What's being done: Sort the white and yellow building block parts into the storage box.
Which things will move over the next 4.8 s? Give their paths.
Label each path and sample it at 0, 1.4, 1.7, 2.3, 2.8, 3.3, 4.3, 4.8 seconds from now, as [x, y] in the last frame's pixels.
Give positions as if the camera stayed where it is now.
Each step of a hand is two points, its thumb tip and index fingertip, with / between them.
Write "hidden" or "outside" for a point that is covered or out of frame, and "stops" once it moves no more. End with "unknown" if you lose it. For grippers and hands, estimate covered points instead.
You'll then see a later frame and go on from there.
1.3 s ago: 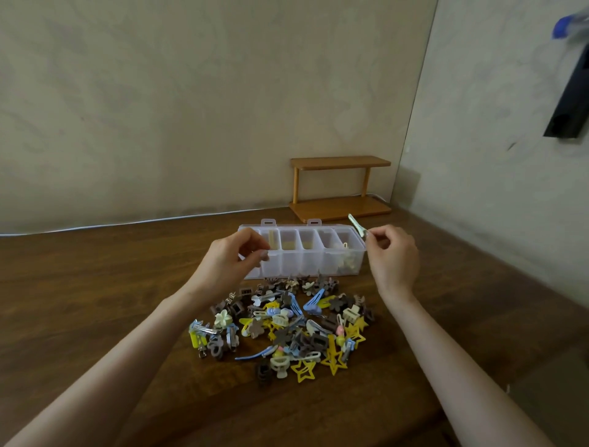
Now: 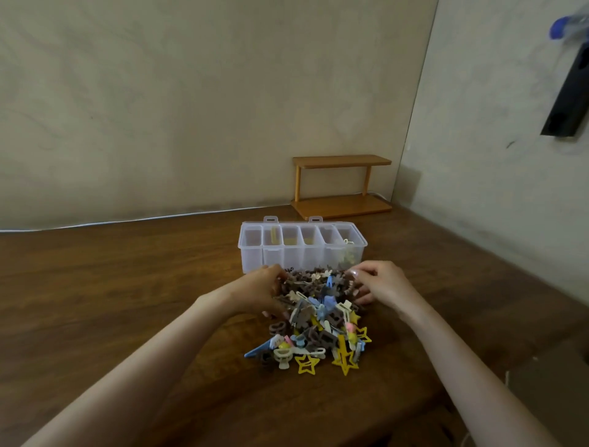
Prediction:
white slotted hair clip: [313, 352] [308, 345] [299, 288] [328, 275] [351, 257] [359, 223] hidden hidden
slim white hair clip: hidden hidden hidden hidden [328, 334] [331, 335] [311, 264] [359, 230]
light blue snap hair clip: [259, 348] [254, 315] hidden hidden hidden hidden [253, 321] [253, 321]
left hand: [290, 315]/[290, 277] [328, 355]/[329, 344] [314, 292]/[314, 289] [323, 271]/[320, 267] [324, 319]/[339, 311] [325, 322]/[343, 316] [298, 261]/[301, 259] [295, 268]/[296, 263]
right hand: [353, 273]/[345, 273] [337, 288]/[331, 284] [327, 316]/[327, 314] [332, 286]/[332, 278] [365, 265]/[361, 255] [373, 228]/[370, 222] [321, 269]/[318, 263] [372, 234]/[370, 236]

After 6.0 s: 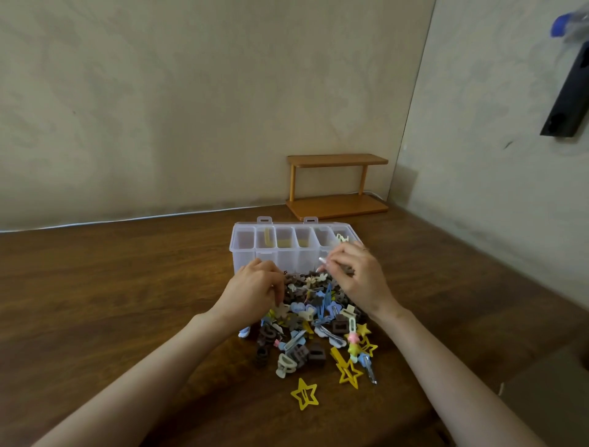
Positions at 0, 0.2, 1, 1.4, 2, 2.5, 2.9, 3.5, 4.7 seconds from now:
white hair clip with blue beads: hidden hidden [305, 308] [302, 291] [322, 244] [340, 233] [344, 239] stops
left hand: [267, 283]/[278, 301] [265, 281]/[278, 294] [292, 298]/[300, 286] [290, 288]/[289, 278] [292, 270]/[290, 257] [287, 271]/[290, 266] [280, 276]/[285, 273] [275, 303]/[284, 294] [280, 285]/[288, 278]
right hand: [323, 258]/[320, 269] [311, 280]/[313, 291] [317, 285]/[312, 284] [317, 279]/[314, 280] [335, 257]/[339, 256] [349, 233]/[354, 239] [350, 238]/[353, 241] [326, 272]/[315, 272] [348, 269]/[328, 271]

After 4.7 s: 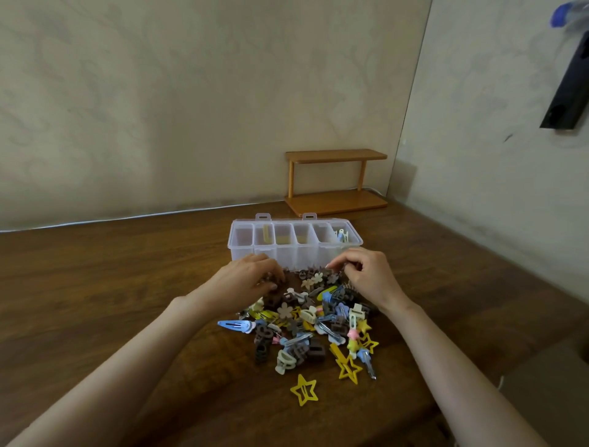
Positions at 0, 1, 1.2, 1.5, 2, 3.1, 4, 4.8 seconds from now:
yellow hair clip with metal clasp: [267, 315] [267, 304] [269, 301] [283, 256] [319, 260] [323, 256] hidden hidden
light blue snap hair clip: [237, 325] [237, 325] [237, 325] [237, 325] [237, 325] [248, 324] [299, 275] [333, 234]
left hand: [279, 281]/[287, 275] [268, 311]/[278, 295] [274, 305]/[273, 297] [286, 259]/[283, 255] [321, 262]/[319, 260] [254, 329]/[259, 309] [292, 273]/[298, 267] [275, 265]/[277, 264]
right hand: [347, 265]/[327, 268] [337, 270]/[321, 273] [337, 269]/[322, 272] [340, 261]/[325, 262] [328, 257]/[325, 254] [342, 244]/[336, 239] [305, 278]/[303, 271] [347, 233]/[351, 237]

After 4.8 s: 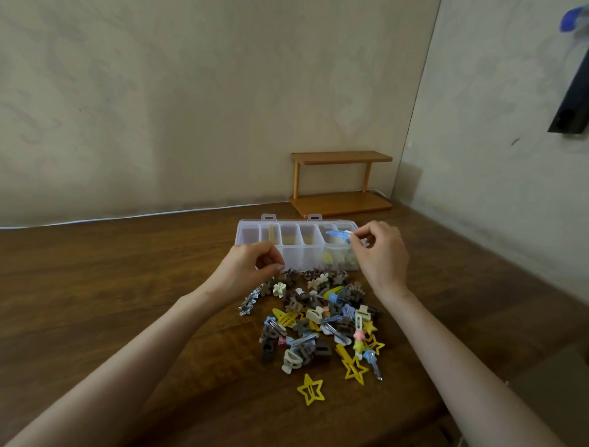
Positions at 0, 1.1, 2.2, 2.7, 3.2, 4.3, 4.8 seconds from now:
yellow oval hair clip: [285, 317] [281, 317] [293, 284] [301, 272] [340, 228] hidden hidden
yellow snap hair clip: hidden hidden [290, 304] [290, 304] [290, 310] [294, 307] [297, 271]
left hand: [282, 265]/[284, 264] [279, 316]/[288, 305] [285, 273]/[286, 272] [292, 269]/[291, 266] [289, 293]/[299, 284] [290, 302]/[289, 296] [292, 274]/[290, 271]
right hand: [353, 234]/[357, 238] [336, 293]/[333, 286] [335, 228]/[329, 223] [310, 274]/[311, 276] [349, 233]/[352, 240] [334, 245]/[335, 255] [303, 273]/[305, 271]

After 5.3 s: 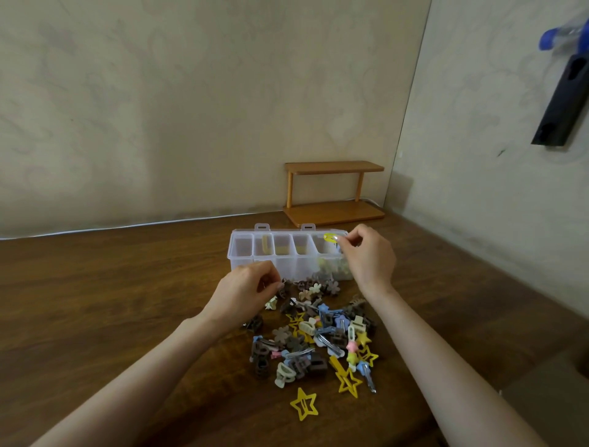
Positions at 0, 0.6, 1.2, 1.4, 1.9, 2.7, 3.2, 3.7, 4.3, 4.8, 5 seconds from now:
small yellow hair clip: hidden hidden [271, 325] [279, 314] [279, 313] [299, 286] [326, 236] hidden hidden hidden hidden
yellow star snap clip: [296, 323] [296, 323] [296, 323] [296, 323] [296, 323] [296, 323] [296, 323] [296, 323] [303, 332] [305, 328] [305, 327]
left hand: [282, 284]/[281, 281] [295, 311]/[294, 297] [284, 319]/[285, 306] [282, 322]/[288, 306] [288, 315]/[290, 292] [295, 291]/[295, 278] [297, 321]/[303, 311] [288, 319]/[294, 310] [292, 322]/[296, 312] [296, 321]/[296, 305] [295, 319]/[298, 307]
right hand: [339, 236]/[347, 244] [326, 255]/[330, 260] [325, 264]/[327, 272] [322, 266]/[324, 274] [319, 270]/[322, 276] [299, 290]/[304, 289] [330, 230]/[328, 232] [334, 256]/[331, 259] [329, 263]/[327, 266] [327, 266]/[324, 269] [326, 266]/[324, 269]

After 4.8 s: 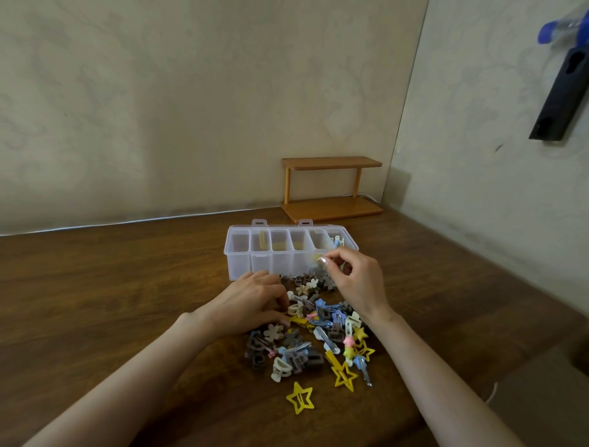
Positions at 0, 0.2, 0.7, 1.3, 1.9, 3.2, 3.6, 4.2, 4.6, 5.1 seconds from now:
yellow star snap clip: [301, 323] [301, 321] [302, 324] [292, 282] [321, 243] hidden hidden hidden hidden hidden
narrow yellow hair clip: hidden hidden hidden hidden hidden hidden [291, 340] [294, 321] [298, 313] [286, 316]
left hand: [293, 316]/[293, 300] [292, 314]/[295, 302] [296, 320]/[298, 305] [283, 282]/[283, 278] [297, 299]/[305, 289] [294, 318]/[301, 297] [288, 335]/[302, 306] [288, 315]/[291, 309] [318, 318]/[337, 309] [301, 325]/[307, 298]
right hand: [324, 261]/[321, 264] [323, 261]/[320, 264] [321, 262]/[318, 266] [306, 277]/[299, 269] [326, 250]/[327, 241] [326, 266]/[320, 264] [328, 267]/[322, 266] stops

